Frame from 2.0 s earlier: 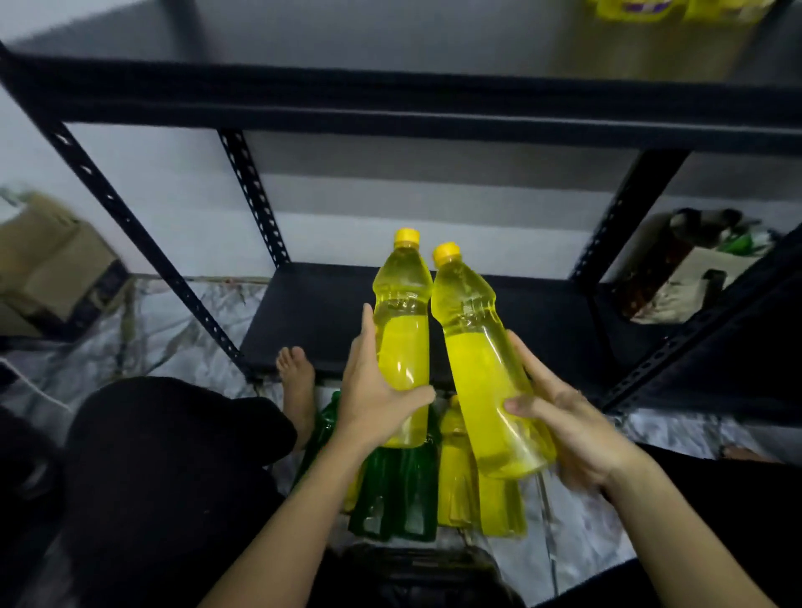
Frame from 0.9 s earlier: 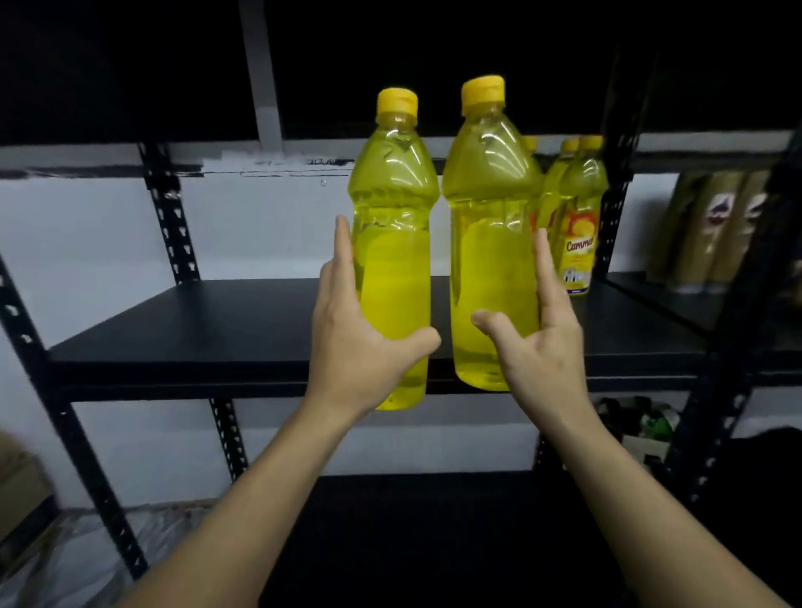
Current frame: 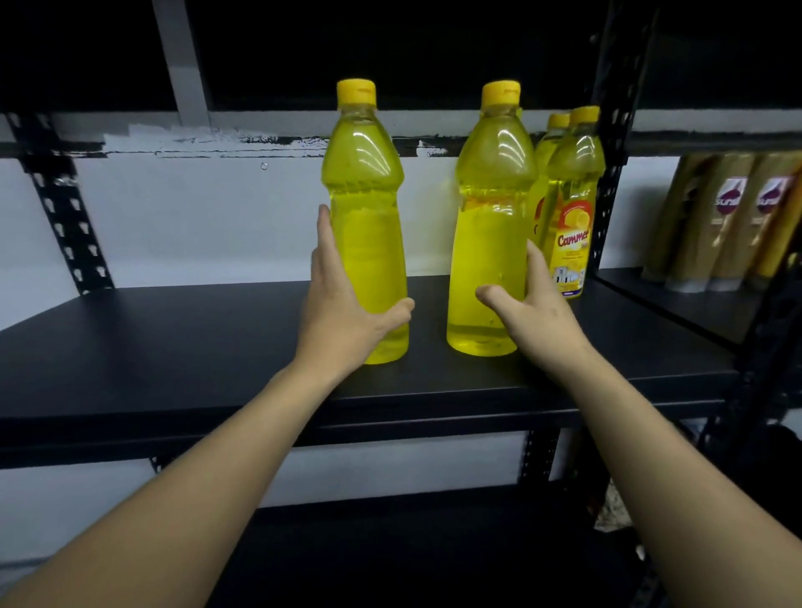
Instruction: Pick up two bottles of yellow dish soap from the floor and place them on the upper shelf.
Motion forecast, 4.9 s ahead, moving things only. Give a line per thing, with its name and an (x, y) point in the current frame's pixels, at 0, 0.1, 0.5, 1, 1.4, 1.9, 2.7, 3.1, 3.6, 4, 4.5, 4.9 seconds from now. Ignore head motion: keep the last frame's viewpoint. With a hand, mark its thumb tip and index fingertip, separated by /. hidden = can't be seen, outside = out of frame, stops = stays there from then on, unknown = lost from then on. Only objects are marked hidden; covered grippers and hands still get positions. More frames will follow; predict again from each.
yellow dish soap bottle: (367, 226) (371, 224) (375, 222) (369, 222) (373, 223) (378, 222) (373, 221) (373, 224) (471, 230) (505, 226) (511, 219) (508, 218)
yellow dish soap bottle: (493, 222) (484, 221) (473, 219) (475, 222) (476, 223) (480, 222) (487, 220) (498, 223) (614, 227) (622, 226) (599, 217) (585, 218)
left hand: (414, 296)/(324, 204) (421, 295)/(331, 201) (416, 302)/(337, 225) (406, 292)/(338, 232) (388, 292)/(348, 239) (379, 279)/(346, 244) (412, 301)/(336, 217) (403, 295)/(337, 214) (504, 302)/(447, 214) (539, 292)/(482, 213) (544, 283)/(490, 213) (541, 281)/(492, 214)
right hand: (482, 281)/(524, 228) (473, 275)/(512, 226) (465, 285)/(501, 233) (490, 274)/(485, 275) (475, 284)/(478, 262) (458, 274)/(492, 242) (452, 292)/(509, 241) (472, 294)/(523, 245) (603, 297)/(632, 257) (617, 289)/(643, 255) (589, 279)/(615, 248) (580, 279)/(631, 235)

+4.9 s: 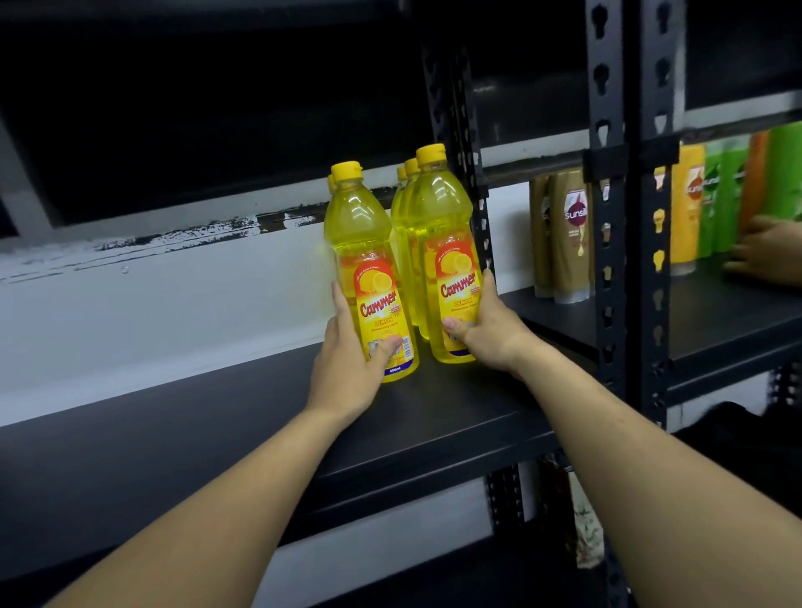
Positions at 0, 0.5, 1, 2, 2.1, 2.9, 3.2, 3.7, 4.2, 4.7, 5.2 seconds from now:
left hand: (400, 332)/(337, 277) (399, 338)/(337, 285) (398, 338)/(341, 285) (389, 370)/(346, 314) (379, 384)/(353, 336) outside outside outside outside outside outside
right hand: (443, 320)/(486, 266) (429, 334)/(488, 263) (441, 332)/(490, 263) (454, 332)/(490, 270) (458, 332)/(487, 272) outside/(272, 572) outside outside outside outside outside

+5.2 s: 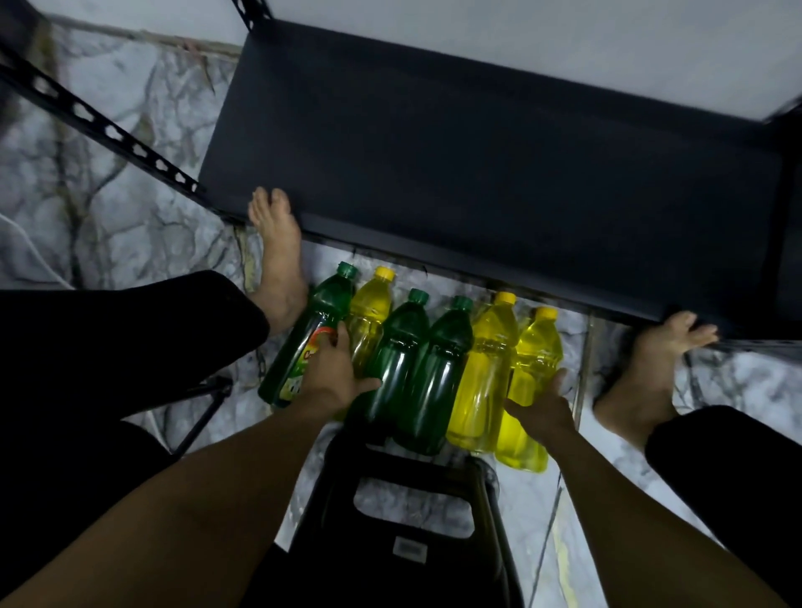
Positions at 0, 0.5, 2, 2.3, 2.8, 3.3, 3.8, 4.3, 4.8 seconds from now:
yellow dish soap bottle: (363, 328) (361, 337) (362, 349) (361, 357) (367, 355) hidden hidden hidden hidden
yellow dish soap bottle: (531, 387) (528, 397) (483, 390) (486, 417) (520, 500) hidden hidden hidden hidden
left hand: (382, 379)/(335, 320) (372, 385)/(339, 316) (373, 366)/(347, 347) (386, 380)/(345, 339) (397, 391)/(363, 306) unknown
right hand: (502, 399)/(568, 366) (504, 407)/(565, 372) (454, 405)/(517, 353) (469, 419)/(523, 361) (488, 428)/(589, 338) unknown

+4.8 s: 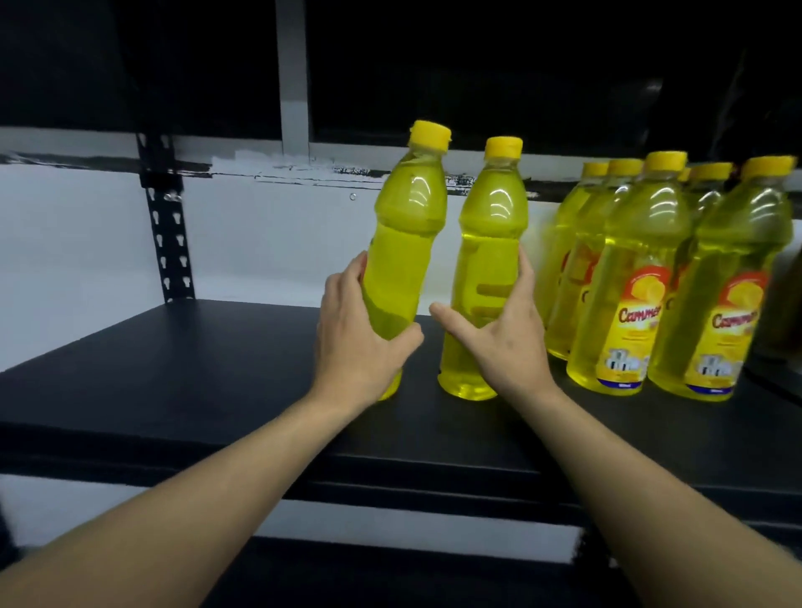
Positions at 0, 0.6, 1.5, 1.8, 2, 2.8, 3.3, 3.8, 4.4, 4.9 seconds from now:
yellow dish soap bottle: (401, 261) (398, 247) (402, 251) (403, 251) (405, 250) (418, 251) (421, 251) (423, 243) stops
yellow dish soap bottle: (485, 270) (485, 257) (490, 256) (492, 255) (495, 254) (495, 255) (494, 255) (494, 248) stops
left hand: (419, 322)/(368, 254) (429, 289)/(373, 241) (423, 291)/(379, 253) (408, 297)/(396, 276) (419, 301)/(393, 275) (422, 310)/(386, 247) (424, 335)/(407, 237) (427, 321)/(412, 233) (429, 311)/(406, 241) (430, 309)/(405, 238)
right hand: (435, 303)/(520, 241) (463, 287)/(494, 257) (468, 291)/(506, 266) (476, 290)/(508, 270) (485, 283)/(516, 264) (475, 311)/(541, 251) (475, 331)/(529, 253) (479, 328)/(527, 253) (475, 320)/(524, 259) (474, 320)/(524, 259)

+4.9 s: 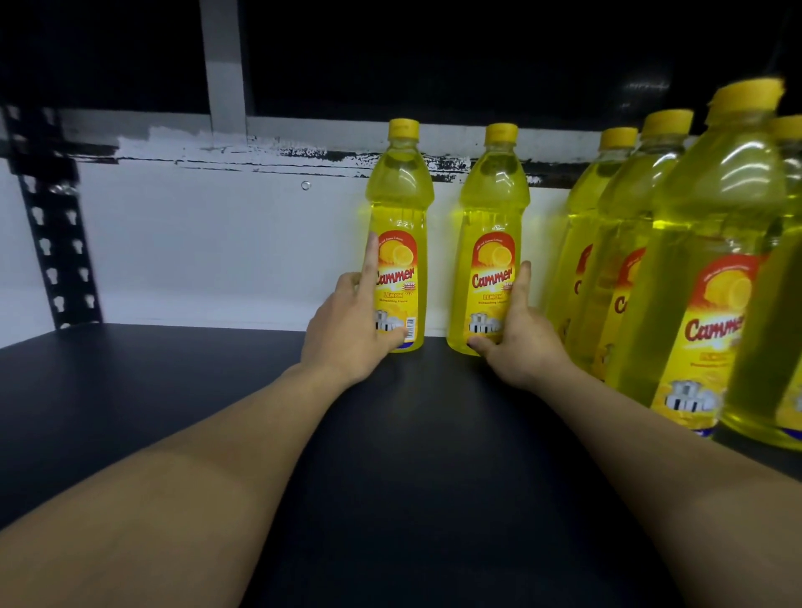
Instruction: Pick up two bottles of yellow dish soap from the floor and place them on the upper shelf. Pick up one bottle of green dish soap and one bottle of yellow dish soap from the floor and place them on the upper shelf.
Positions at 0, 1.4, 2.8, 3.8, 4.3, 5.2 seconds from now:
yellow dish soap bottle: (397, 237) (417, 206) stops
yellow dish soap bottle: (489, 241) (480, 227) stops
left hand: (408, 327)/(371, 233) outside/(406, 468) outside outside outside outside
right hand: (467, 339)/(529, 259) outside/(538, 497) outside outside outside outside

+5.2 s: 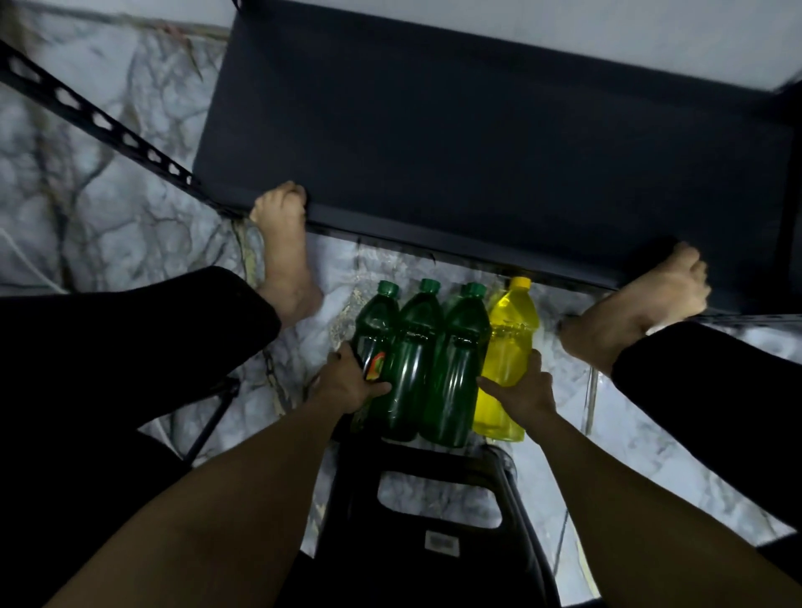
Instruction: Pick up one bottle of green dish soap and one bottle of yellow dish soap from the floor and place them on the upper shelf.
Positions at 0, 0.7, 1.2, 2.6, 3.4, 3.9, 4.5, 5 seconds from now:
green dish soap bottle: (370, 353) (370, 355) (399, 361) hidden hidden hidden hidden hidden
yellow dish soap bottle: (506, 360) (507, 379) (515, 367) hidden hidden hidden hidden hidden
left hand: (392, 388)/(347, 345) (387, 383)/(348, 342) (419, 370)/(389, 332) unknown
right hand: (476, 381)/(532, 350) (479, 377)/(534, 355) (494, 398)/(560, 320) unknown

